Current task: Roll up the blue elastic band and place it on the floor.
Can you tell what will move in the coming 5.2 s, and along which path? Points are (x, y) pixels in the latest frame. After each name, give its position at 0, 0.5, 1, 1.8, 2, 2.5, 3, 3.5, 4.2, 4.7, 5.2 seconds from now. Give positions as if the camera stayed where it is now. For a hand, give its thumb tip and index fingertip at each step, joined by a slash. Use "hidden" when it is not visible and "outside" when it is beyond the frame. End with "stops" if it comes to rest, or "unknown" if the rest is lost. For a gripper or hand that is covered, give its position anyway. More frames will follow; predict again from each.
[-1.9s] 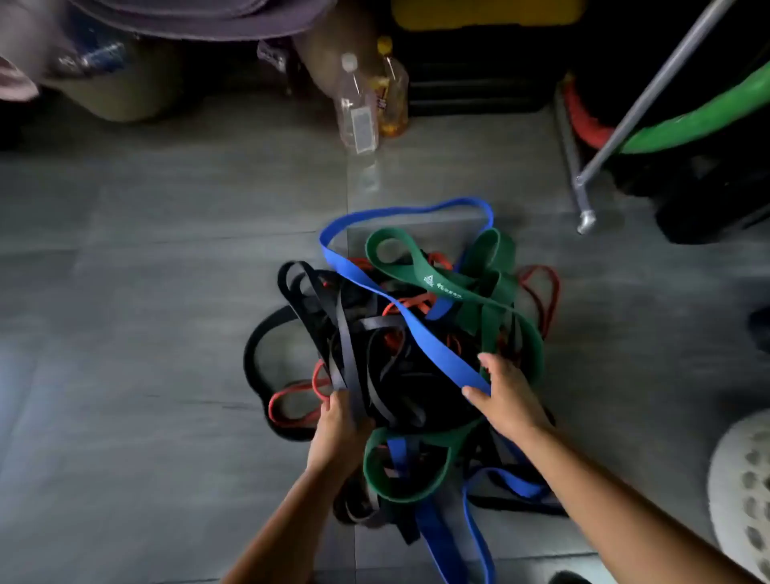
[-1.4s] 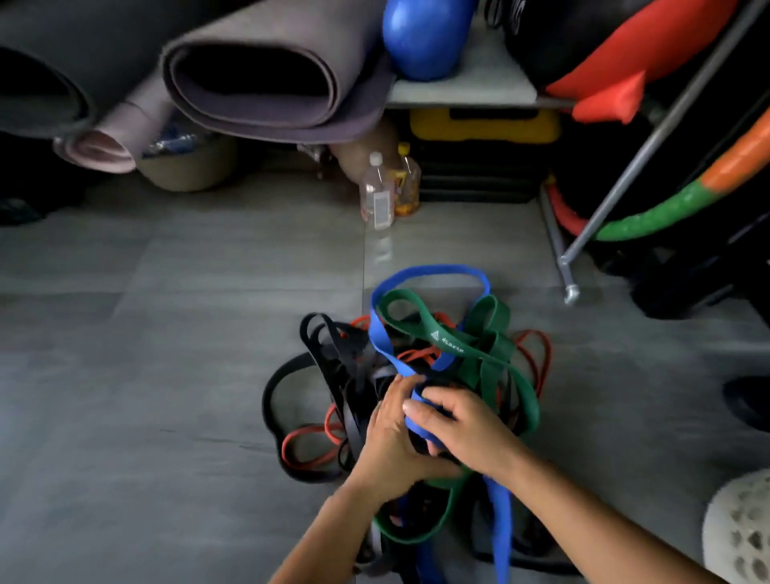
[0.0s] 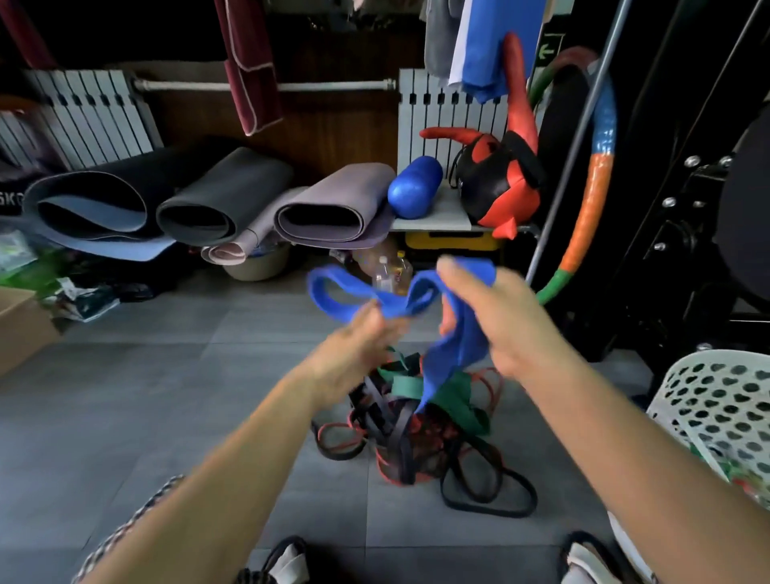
blue elastic band: (427, 307) (432, 346) (457, 289) (403, 439) (398, 411) (364, 494) (354, 411) (266, 386) (230, 413) stops
green elastic band: (445, 395) (445, 395) (445, 395) (530, 433) (561, 435) (549, 439) (533, 398) (501, 520) (498, 518) (485, 509) (459, 412)
bunch of black elastic bands: (403, 440) (403, 440) (403, 440) (482, 447) (505, 422) (496, 404) (491, 403) (467, 446) stops
left hand: (398, 300)/(403, 298) (436, 326)/(443, 347) (445, 181)/(450, 197) (350, 425)/(352, 436) (347, 412)/(348, 416) (337, 437)/(338, 450) (327, 340)/(330, 351) (268, 293)/(256, 293) (294, 432)/(283, 424) (408, 468)/(385, 422) (463, 362)/(466, 361)
right hand: (436, 260)/(446, 311) (482, 248)/(445, 289) (439, 476)/(468, 398) (502, 375)/(505, 359) (550, 338)/(553, 327) (547, 301)/(547, 289) (515, 323)/(525, 314) (448, 455)/(456, 447) (431, 485)/(437, 477) (429, 432)/(439, 432) (504, 294)/(502, 301)

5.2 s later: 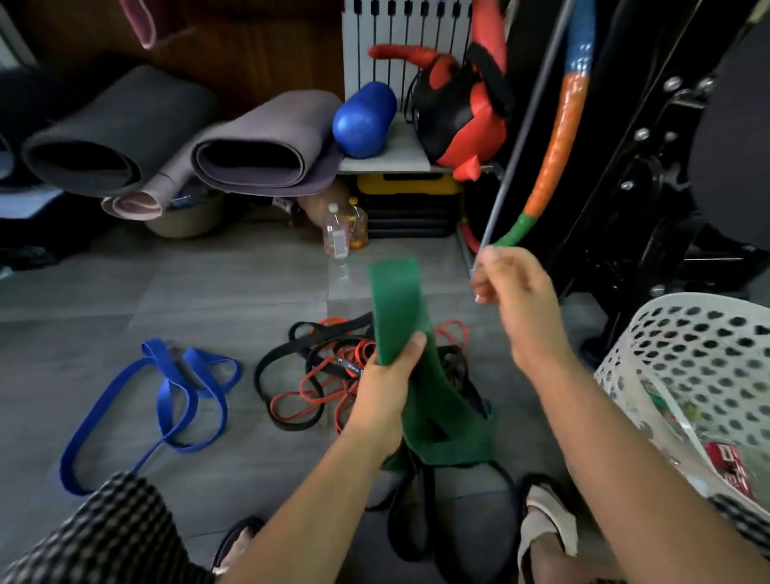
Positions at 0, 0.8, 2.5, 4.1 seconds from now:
green elastic band: (421, 373) (275, 287) hidden (240, 331)
left hand: (425, 336)/(429, 336) (248, 175)/(236, 172) unknown
right hand: (476, 250)/(473, 259) (428, 408)/(436, 433) unknown

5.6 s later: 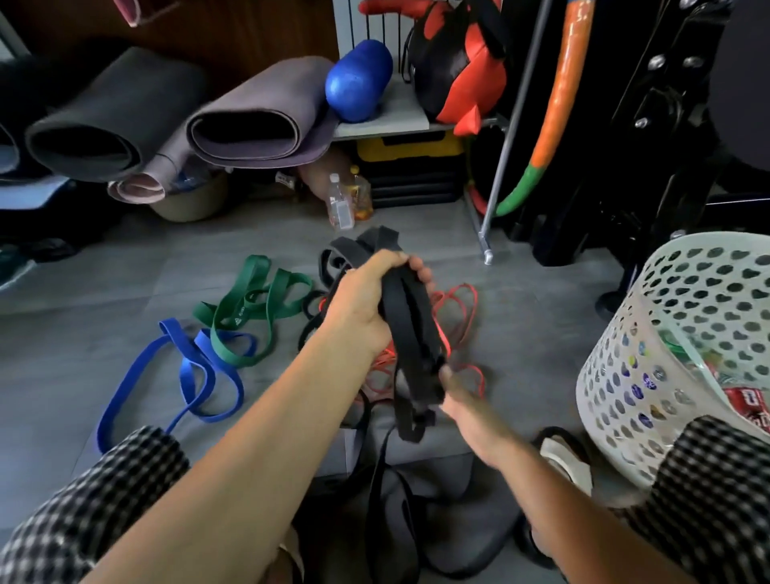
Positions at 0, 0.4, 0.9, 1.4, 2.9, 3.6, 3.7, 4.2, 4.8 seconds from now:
bunch of black elastic bands: (403, 331) (413, 282) (389, 367) (401, 370) (340, 442) (222, 369) (225, 371) (241, 431) (259, 420)
left hand: (408, 256)/(418, 263) (399, 181)/(402, 187) (398, 390)/(398, 371) (386, 330)/(419, 338) (325, 423)/(335, 430) (231, 336)/(228, 339) (233, 341)/(230, 340) (251, 395)/(248, 393) (271, 395)/(267, 393)
right hand: (431, 360)/(414, 365) (381, 431)/(384, 421) (417, 331)/(420, 340) (412, 285)/(400, 310) (357, 447)/(357, 426) (357, 404)/(360, 418) (369, 412)/(368, 426) (374, 458)/(366, 439) (396, 444)/(410, 449)

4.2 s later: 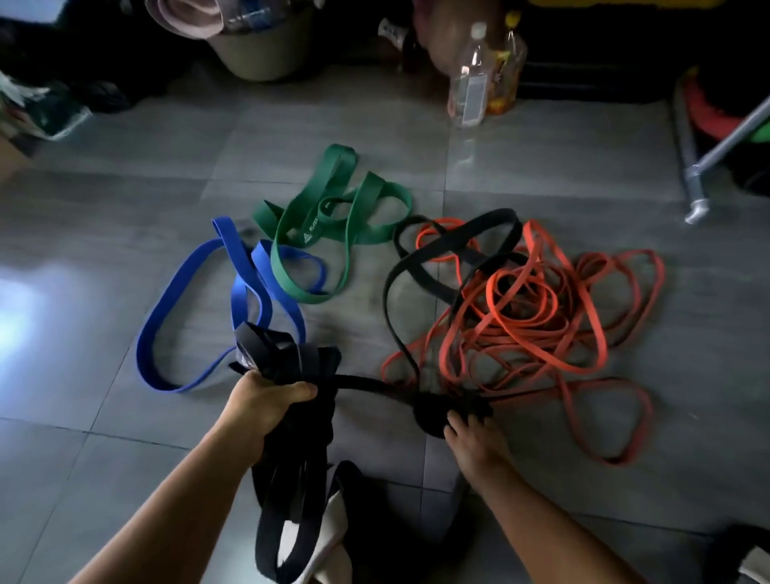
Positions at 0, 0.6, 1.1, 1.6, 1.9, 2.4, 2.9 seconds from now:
bunch of black elastic bands: (295, 421) (325, 478) outside outside outside (302, 341) (221, 454)
left hand: (316, 391)/(311, 386) (353, 441)/(344, 433) outside/(692, 508) outside (715, 536)/(712, 437) (94, 137)/(173, 118) (133, 279)/(108, 256)
right hand: (466, 489)/(456, 453) outside unknown

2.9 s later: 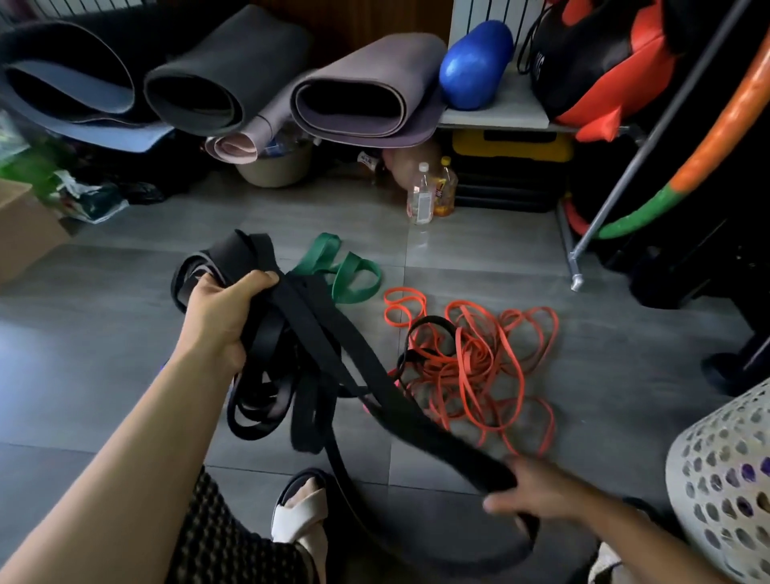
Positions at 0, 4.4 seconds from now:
bunch of black elastic bands: (295, 349) (298, 405)
bunch of thin red elastic bands: (479, 364) (478, 326)
left hand: (279, 273)/(269, 266) (299, 336)/(300, 332)
right hand: (476, 506)/(488, 497) (514, 238)/(523, 253)

